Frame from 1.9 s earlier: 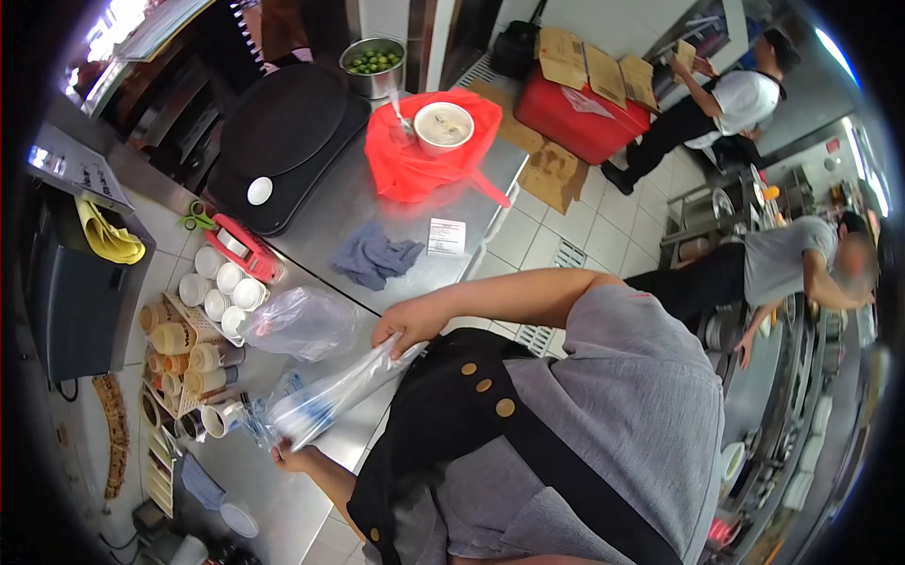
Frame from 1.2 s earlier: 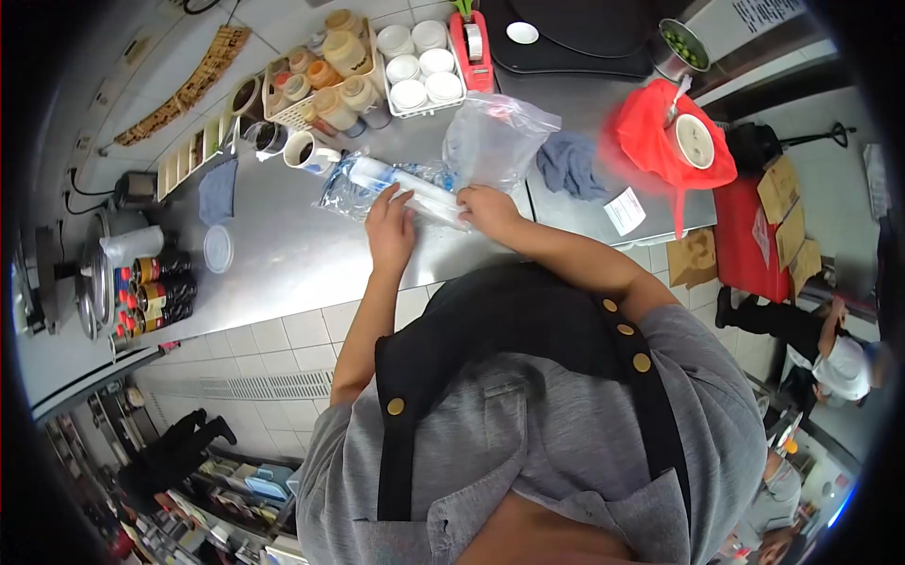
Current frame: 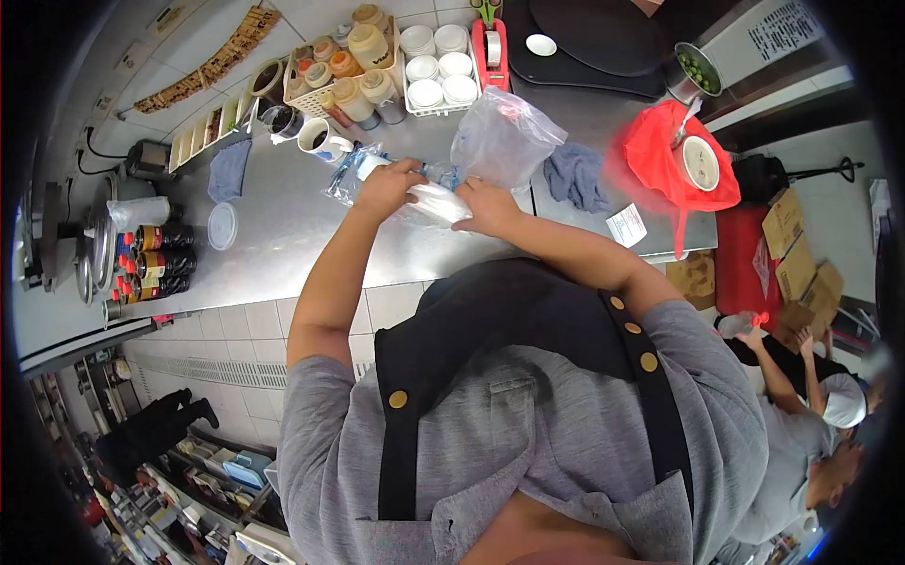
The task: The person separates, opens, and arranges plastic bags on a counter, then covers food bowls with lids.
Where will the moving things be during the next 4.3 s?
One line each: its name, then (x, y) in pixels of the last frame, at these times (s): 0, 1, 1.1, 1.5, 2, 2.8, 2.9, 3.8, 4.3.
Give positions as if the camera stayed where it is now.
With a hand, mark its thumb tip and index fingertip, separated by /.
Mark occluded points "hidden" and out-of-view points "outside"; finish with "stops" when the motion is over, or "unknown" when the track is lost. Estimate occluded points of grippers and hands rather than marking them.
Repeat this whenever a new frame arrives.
stack of clear plastic bags with blue print: (421, 195) (422, 193) (419, 201) (391, 167) (366, 214) (354, 237) (353, 245) (380, 202) (384, 221)
crinkled blue-printed plastic wrapper: (396, 177) hidden hidden hidden (445, 180) (398, 164) (446, 179) stops
left hand: (412, 207)/(425, 181) (391, 183)/(405, 170) (379, 176)/(388, 163) (327, 154)/(326, 147) (302, 247)/(304, 247) (319, 280)/(309, 271) (309, 272)/(303, 259) (409, 235)/(392, 199) (391, 156)/(387, 138)
right hand: (466, 206)/(464, 195) (447, 209)/(451, 188) (447, 218)/(458, 181) (438, 225)/(448, 186) (445, 213)/(448, 192) (406, 216)/(405, 178) (388, 219)/(393, 161) (585, 176)/(590, 167) (475, 184)/(510, 141)

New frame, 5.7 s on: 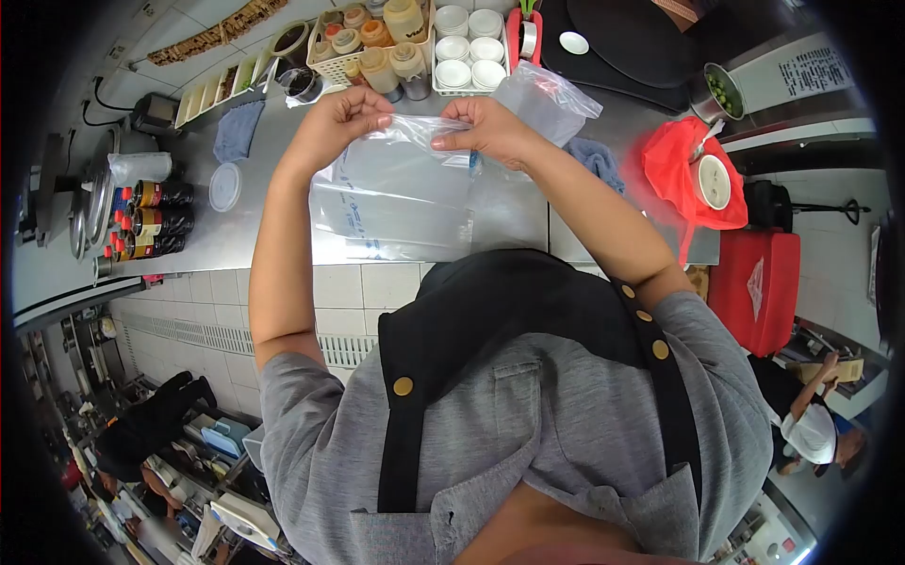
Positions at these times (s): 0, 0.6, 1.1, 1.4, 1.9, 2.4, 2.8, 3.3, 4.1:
clear plastic bag with blue print: (396, 177) (400, 125) (338, 178) (350, 178) (436, 218) (544, 201) (628, 217) (617, 238) (544, 242)
clear plastic bag with blue print: hidden hidden hidden hidden hidden (280, 165) (468, 198) (508, 159) (447, 240)
left hand: (386, 120)/(384, 119) (357, 89)/(357, 89) (231, 154)/(245, 152) (269, 203)/(283, 199) (412, 174)/(410, 162) (356, 123)/(349, 107) (555, 166)/(544, 121) (538, 184)/(562, 154) (506, 277)/(524, 262)
right hand: (430, 144)/(433, 138) (419, 125)/(422, 102) (446, 125)/(428, 133) (424, 178)/(426, 183) (444, 166)/(453, 168) (605, 170)/(619, 160) (694, 179)/(700, 176) (606, 203)/(651, 204) (587, 126)/(616, 97)

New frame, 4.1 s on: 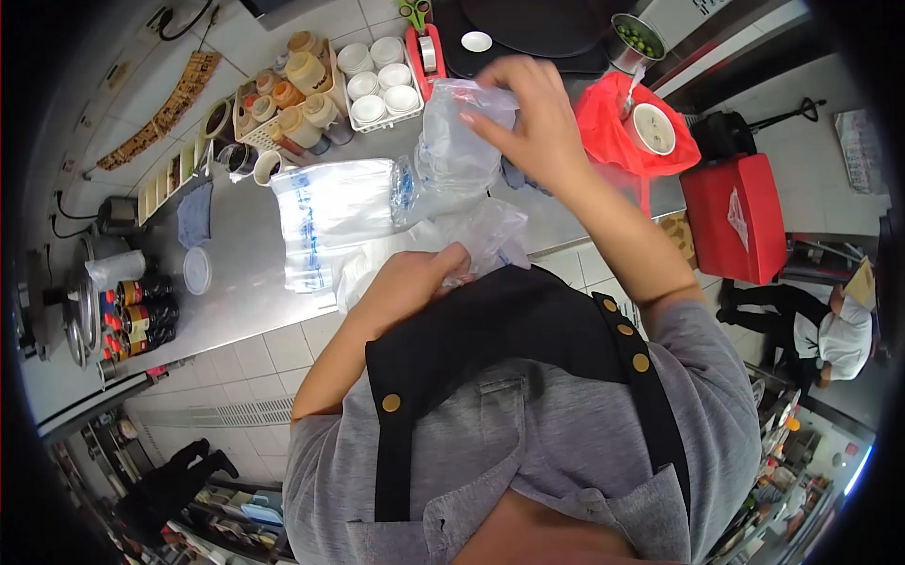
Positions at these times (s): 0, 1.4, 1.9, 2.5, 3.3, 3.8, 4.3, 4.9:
clear plastic bag with blue print: (474, 243) (538, 199) (454, 140) (456, 149) (461, 121) stops
clear plastic bag with blue print: (382, 268) (435, 268) (400, 204) (416, 223) (438, 225) (480, 238) (489, 251) (505, 215)
left hand: (448, 287)/(460, 268) (429, 261)/(431, 246) (352, 111)/(378, 117) (412, 162)/(402, 153) (402, 216)/(394, 142) (442, 223)/(433, 153) (460, 208)/(455, 159) (498, 284)/(499, 274)
right hand: (468, 119)/(488, 80) (559, 125)/(543, 139) (582, 72)/(552, 46) (498, 157)/(492, 141) (450, 201)/(424, 143) (530, 193)/(510, 143) (508, 195)/(509, 182) (515, 155)/(524, 147)

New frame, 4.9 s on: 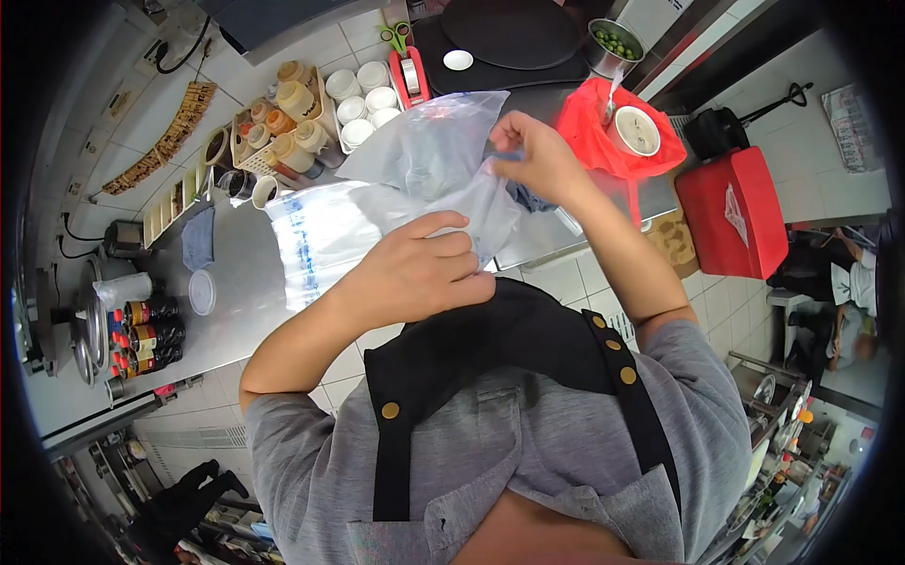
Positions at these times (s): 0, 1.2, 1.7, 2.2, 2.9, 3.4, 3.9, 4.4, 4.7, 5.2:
stack of clear plastic bags with blue print: (328, 243) (328, 243) (328, 243) (328, 243) (328, 243) (341, 243) (306, 198) (338, 240) (338, 231) (338, 231)
clear plastic bag with blue print: (452, 219) (440, 156) (432, 141) stops
clear plastic bag with blue print: hidden hidden hidden (334, 246) (328, 259) (350, 287) (350, 287) hidden hidden hidden
left hand: (471, 290)/(470, 280) (408, 182)/(406, 174) (354, 237)/(344, 223) (348, 269)/(312, 252) (303, 208)/(302, 219) (335, 203)/(332, 183) (252, 179)/(255, 166) (346, 294)/(361, 273) (368, 318)/(379, 287) (336, 280)/(320, 250)
right hand: (488, 167)/(497, 159) (484, 183)/(481, 180) (489, 219)/(497, 212) (367, 227)/(367, 227) (344, 185)/(345, 191) (400, 275)/(397, 230) (439, 253)/(438, 236) (531, 173)/(538, 167) (456, 220)/(463, 217) (369, 207)/(368, 207)

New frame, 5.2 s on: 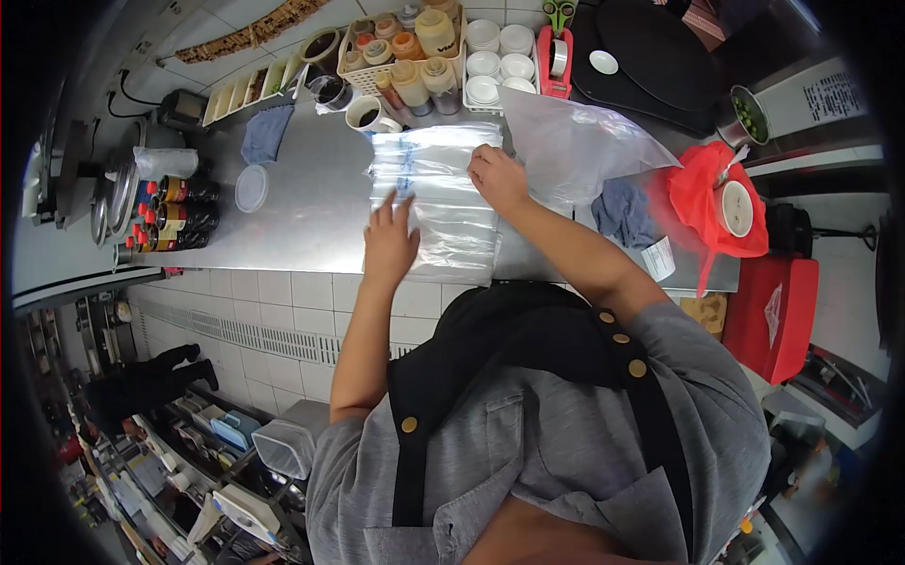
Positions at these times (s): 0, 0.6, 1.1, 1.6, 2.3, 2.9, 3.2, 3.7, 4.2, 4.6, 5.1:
clear plastic bag with blue print: (433, 198) (483, 251) (689, 325) (790, 340) (877, 347) (722, 172) (596, 147) (608, 107) (607, 114) (588, 153) (601, 147)
clear plastic bag with blue print: hidden hidden hidden (425, 233) (556, 292) (498, 230) (515, 222) (501, 213) (514, 222) (506, 222) (506, 218)
left hand: (415, 234)/(411, 197) (455, 202)/(451, 189) (517, 220)/(528, 208) (371, 120)/(364, 123) (590, 264)/(585, 248) (469, 64)/(502, 93) (525, 137)/(529, 151) (539, 126)/(536, 143) (527, 129)/(541, 140) (512, 160)/(513, 155) (503, 141)/(495, 132)
right hand: (476, 173)/(476, 172) (496, 201)/(497, 167) (566, 197)/(560, 199) (625, 203)/(646, 206) (628, 242)/(659, 224) (704, 149)/(692, 118) (606, 190)/(602, 168) (624, 170)/(614, 166) (627, 176)/(622, 167) (598, 181)/(594, 171) (621, 214)/(632, 201)

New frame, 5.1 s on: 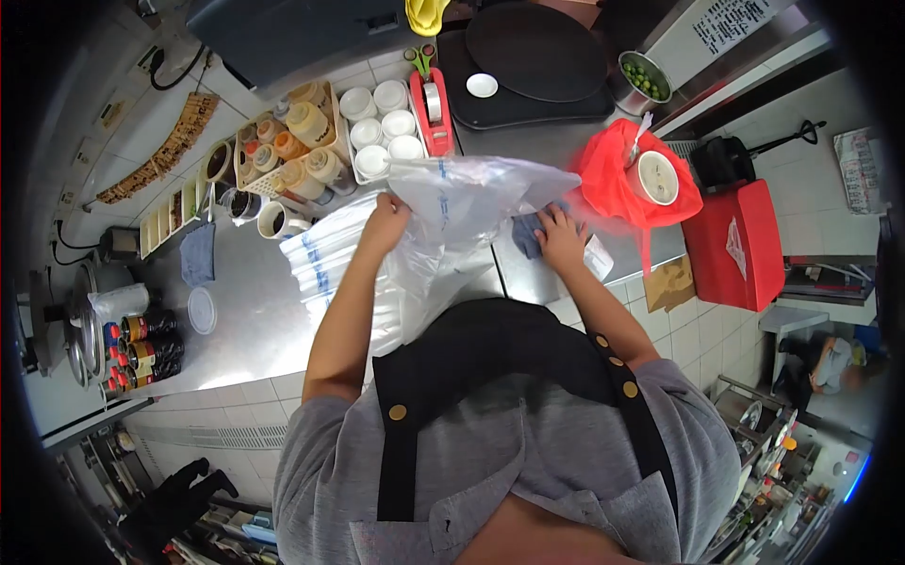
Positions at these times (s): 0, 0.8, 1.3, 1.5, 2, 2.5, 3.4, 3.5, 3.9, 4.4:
clear plastic bag with blue print: (424, 282) (463, 369) (466, 361) (466, 378) (464, 202) (473, 182) stops
left hand: (402, 206)/(394, 199) (460, 310)/(468, 300) (485, 338)/(481, 341) (448, 342)/(442, 289) (352, 146)/(416, 141) (427, 165)/(435, 161) (403, 218)/(398, 211) (381, 224)/(376, 218) (382, 327)/(364, 295) (329, 301)/(301, 278)
right hand: (538, 233)/(546, 216) (470, 319)/(474, 314) (491, 339)/(502, 310) (518, 342)/(526, 312) (543, 194)/(533, 160) (517, 191)/(508, 187) (505, 229)/(515, 205) (526, 235)/(542, 215) (398, 261)/(398, 259) (367, 262)/(366, 259)

